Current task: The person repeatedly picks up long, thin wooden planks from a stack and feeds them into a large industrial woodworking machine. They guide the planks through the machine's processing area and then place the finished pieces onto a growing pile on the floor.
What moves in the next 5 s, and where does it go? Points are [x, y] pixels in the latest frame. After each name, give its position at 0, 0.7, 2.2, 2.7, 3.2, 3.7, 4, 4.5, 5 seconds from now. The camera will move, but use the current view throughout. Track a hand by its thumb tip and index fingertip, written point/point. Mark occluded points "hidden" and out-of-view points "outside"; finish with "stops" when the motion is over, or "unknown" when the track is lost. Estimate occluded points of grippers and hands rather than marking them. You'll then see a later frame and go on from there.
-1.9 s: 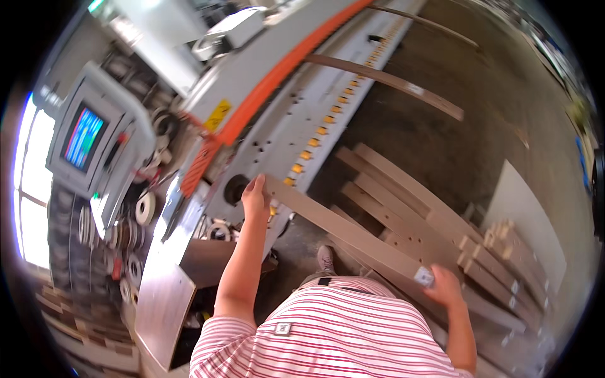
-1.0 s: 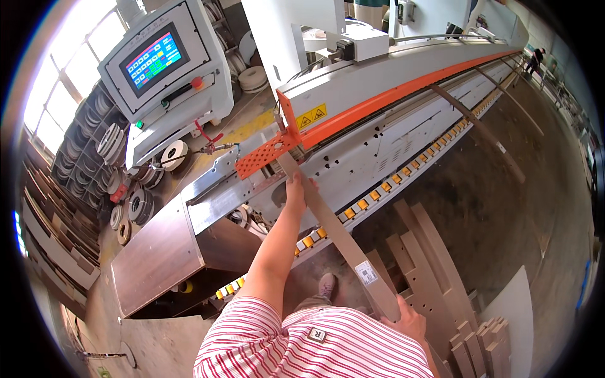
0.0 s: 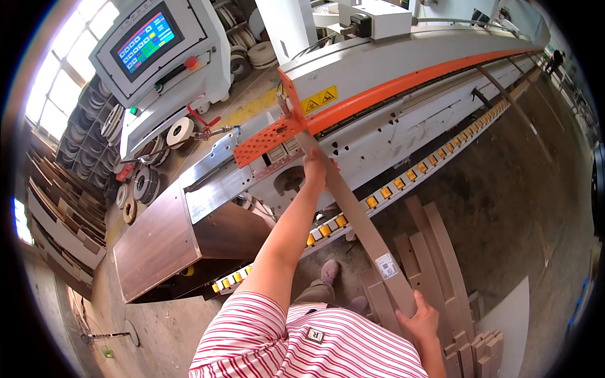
long wooden plank with label: [380, 255] [564, 136] stops
drilled wooden plank with label: hidden hidden outside [441, 351] [434, 322] [439, 316] [431, 315] [437, 310] [398, 291]
left hand: [313, 147]/[322, 153] [331, 165]/[329, 158] [346, 241]/[351, 229] [351, 255]/[354, 244] [347, 268]/[349, 262] [388, 258]/[388, 255] [375, 263]/[374, 261] [402, 265]/[404, 263] [351, 214]/[352, 217]
right hand: [398, 313]/[415, 290] [457, 333]/[466, 332] [428, 349]/[452, 331] [404, 309]/[433, 293] [430, 318]/[435, 314] [435, 305]/[437, 305] [420, 312]/[435, 300] [436, 302]/[439, 303] [405, 297]/[412, 301]

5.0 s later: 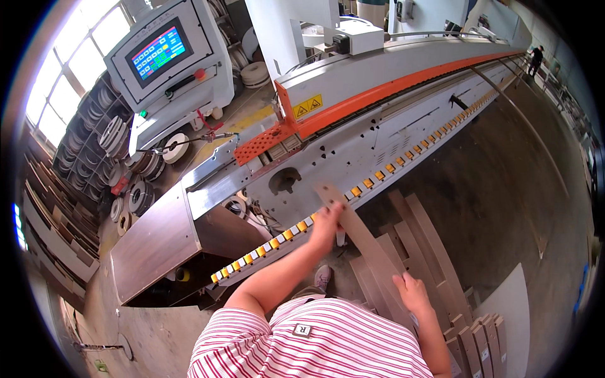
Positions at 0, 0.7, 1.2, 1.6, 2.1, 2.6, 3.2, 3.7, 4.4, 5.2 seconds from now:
drilled wooden plank with label: [388, 272] [376, 292] [375, 290] [374, 289] [375, 290] [375, 290] stops
left hand: [339, 203]/[341, 207] [284, 178]/[288, 183] [289, 185]/[288, 190] [286, 185]/[288, 186] [286, 186]/[285, 187] [286, 186]/[286, 187] [286, 185]/[287, 187] [287, 186]/[288, 188] [286, 189]/[286, 191] [289, 193]/[288, 195]
right hand: [395, 277]/[403, 283] [450, 266]/[471, 252] [537, 271]/[550, 266] [536, 298]/[547, 295] [509, 293]/[519, 287] [510, 294]/[522, 291] [539, 292]/[547, 286] [398, 288]/[404, 282] [531, 312]/[512, 304] unknown

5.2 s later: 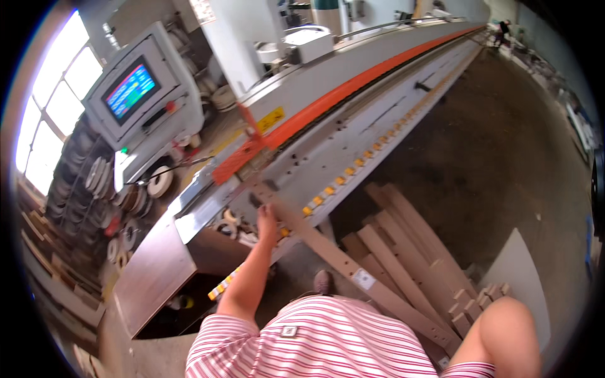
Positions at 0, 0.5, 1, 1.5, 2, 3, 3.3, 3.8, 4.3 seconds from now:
drilled wooden plank with label: [367, 282] [383, 274] [333, 244] [322, 224] [327, 211] [451, 74] stops
drilled wooden plank with label: [406, 279] [406, 279] [406, 279] [406, 279] [406, 279] [413, 283] [389, 274] [356, 256] [332, 243]
left hand: [273, 204]/[273, 206] [275, 196]/[283, 197] [274, 180]/[281, 181] [269, 174]/[279, 176] [271, 172]/[282, 174] [345, 238]/[346, 236] [354, 238]/[362, 231] [306, 199]/[309, 202] [277, 175]/[284, 178]

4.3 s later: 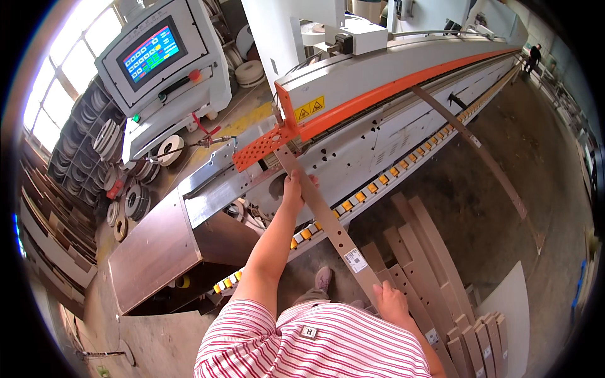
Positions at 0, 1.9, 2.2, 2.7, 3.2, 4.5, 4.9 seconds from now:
drilled wooden plank with label: [355, 261] [518, 118] stops
short wooden plank: hidden [405, 292] [379, 257] [336, 223] [332, 226] [373, 202] [482, 148]
left hand: [295, 169]/[302, 172] [358, 261]/[355, 257] [336, 206]/[337, 203] [308, 173]/[310, 174] [309, 176]/[294, 179] [323, 148]/[330, 153] [326, 172]/[323, 163]
right hand: [375, 287]/[384, 293] [388, 312]/[402, 298] [381, 307]/[396, 287] [373, 294]/[386, 269] [382, 277]/[377, 287] [402, 243]/[404, 250] [410, 292]/[415, 283]

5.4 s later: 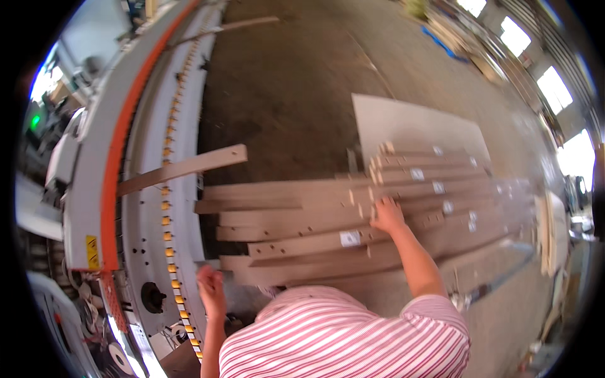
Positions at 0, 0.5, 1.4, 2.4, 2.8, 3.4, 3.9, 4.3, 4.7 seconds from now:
short wooden plank: [430, 208] [371, 247] [200, 287] [196, 278] [204, 246] [211, 42] stops
short drilled wooden plank with label: [347, 239] [347, 239] [347, 239] [347, 239] [347, 239] [317, 226] [254, 272] [186, 297] [171, 299]
left hand: [216, 276]/[210, 268] [272, 259]/[285, 252] [145, 282]/[149, 278] [137, 285]/[145, 279] [134, 258]/[141, 254] [180, 276]/[175, 270] [216, 266]/[223, 256] [138, 290]/[144, 287] [136, 286]/[142, 279]
right hand: [374, 222]/[377, 203] [284, 251]/[281, 246] [294, 279]/[291, 259] [262, 287]/[249, 264] [256, 259]/[243, 234] [345, 240]/[338, 221] [298, 269]/[283, 249] [293, 276]/[273, 254] [275, 285]/[254, 262]

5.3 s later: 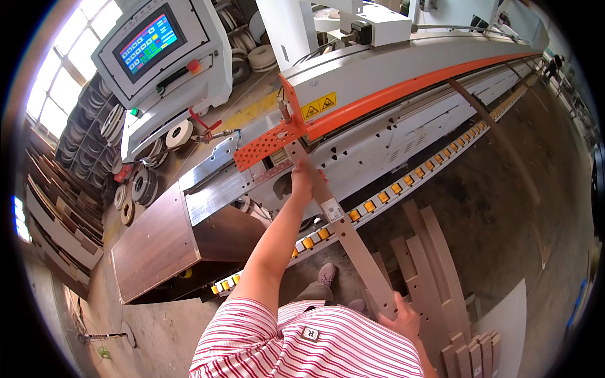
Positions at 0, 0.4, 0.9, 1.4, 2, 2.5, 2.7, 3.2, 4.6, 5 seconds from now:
short drilled wooden plank with label: [348, 236] [386, 219] [504, 162] stops
short wooden plank: hidden hidden outside outside [369, 286] [350, 251] [347, 245] [345, 241] [448, 205] [448, 205]
left hand: [299, 159]/[312, 165] [333, 142]/[344, 149] [342, 190]/[339, 176] [390, 285]/[391, 286] [287, 173]/[290, 174] [313, 176]/[312, 175] [310, 169]/[313, 173] [300, 167]/[308, 172] [367, 241]/[370, 228] [360, 278]/[367, 268]
right hand: [381, 315]/[396, 292] [406, 298]/[421, 275] [457, 333]/[470, 326] [417, 335]/[429, 324] [411, 346]/[425, 332] [388, 316]/[395, 318] [386, 305]/[392, 311] [386, 298]/[391, 305] [437, 357]/[449, 346] [433, 358]/[445, 349]

